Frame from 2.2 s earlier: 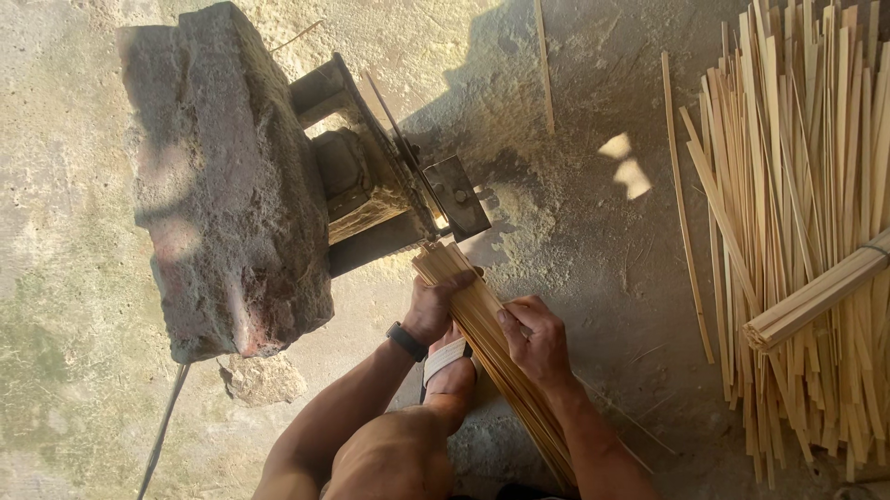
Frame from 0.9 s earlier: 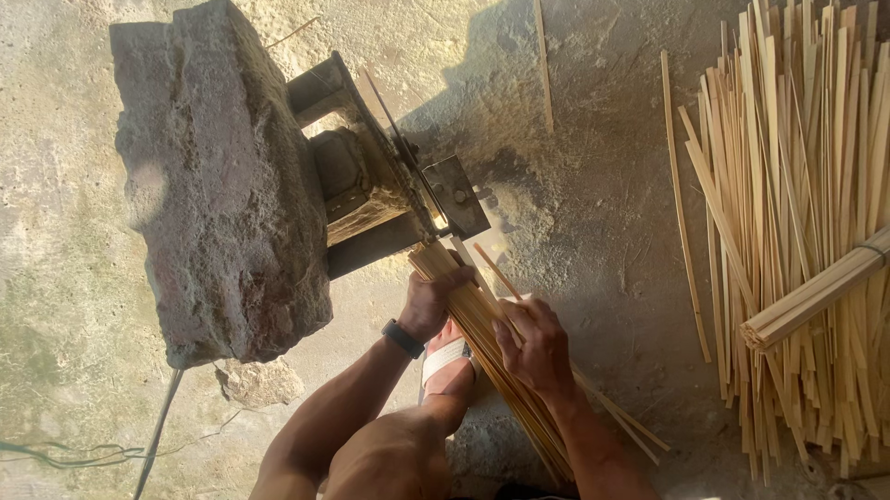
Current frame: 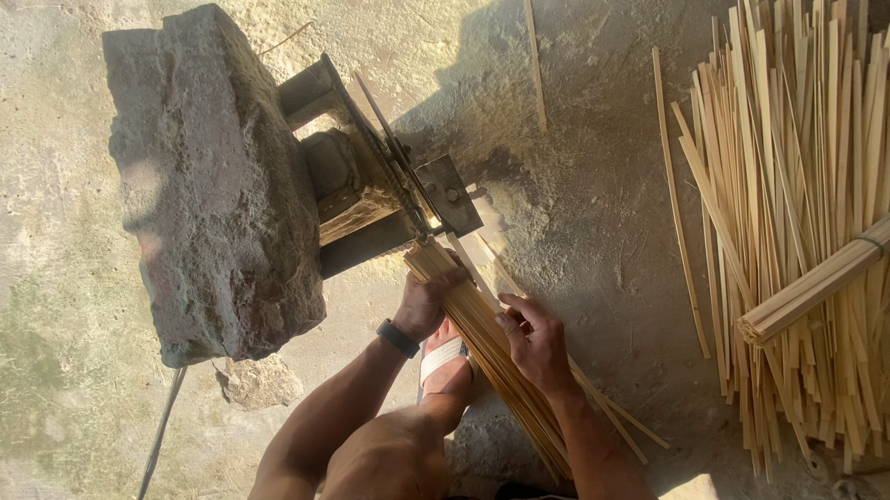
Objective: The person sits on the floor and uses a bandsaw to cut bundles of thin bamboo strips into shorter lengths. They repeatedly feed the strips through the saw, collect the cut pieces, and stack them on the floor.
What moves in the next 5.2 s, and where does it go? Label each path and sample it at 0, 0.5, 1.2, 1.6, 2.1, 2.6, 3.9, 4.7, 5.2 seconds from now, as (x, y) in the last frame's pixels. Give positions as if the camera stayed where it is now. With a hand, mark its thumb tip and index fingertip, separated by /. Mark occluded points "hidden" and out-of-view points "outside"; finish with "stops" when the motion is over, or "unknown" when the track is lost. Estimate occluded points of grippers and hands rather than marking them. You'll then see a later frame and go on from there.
thin bamboo strip: (517, 333) (559, 331) hidden hidden hidden hidden hidden hidden hidden
right hand: (501, 316)/(499, 302) (530, 305)/(527, 297) (475, 275)/(478, 263) (501, 301)/(508, 283) (501, 303)/(502, 299) (491, 304)/(497, 304) (459, 254)/(465, 256) (470, 265)/(472, 260) (483, 282)/(484, 271)

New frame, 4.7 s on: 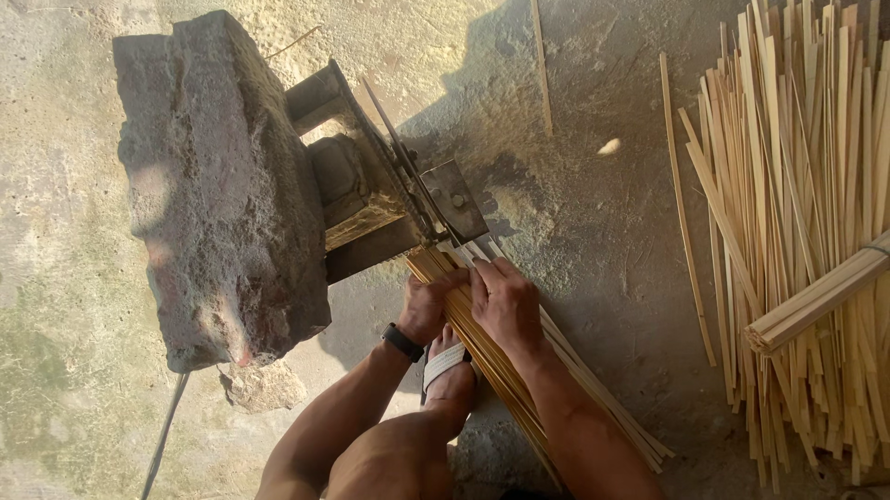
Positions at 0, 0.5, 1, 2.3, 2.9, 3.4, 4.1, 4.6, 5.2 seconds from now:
thin bamboo strip: hidden hidden hidden hidden hidden hidden hidden (519, 343) (588, 340)
right hand: (475, 273)/(477, 268) (489, 290)/(489, 279) (498, 322)/(510, 297) (496, 295)/(498, 288) (499, 318)/(503, 309) (508, 305)/(510, 303) (509, 318)/(520, 301) (471, 276)/(475, 262) (501, 311)/(497, 308)

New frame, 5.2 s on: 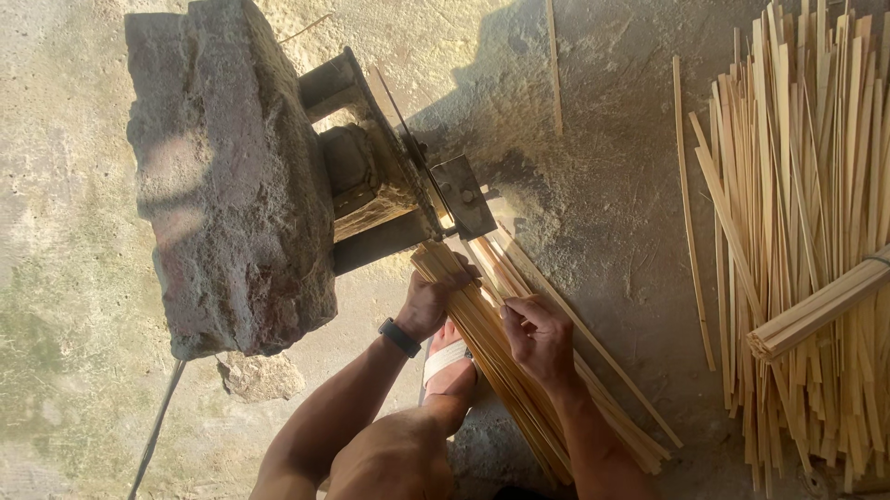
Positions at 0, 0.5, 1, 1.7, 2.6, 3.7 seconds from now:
right hand: (507, 308)/(503, 304) (476, 262)/(480, 254) (500, 289)/(502, 279) (502, 297)/(504, 284) (505, 301)/(508, 296) (479, 268)/(482, 255)

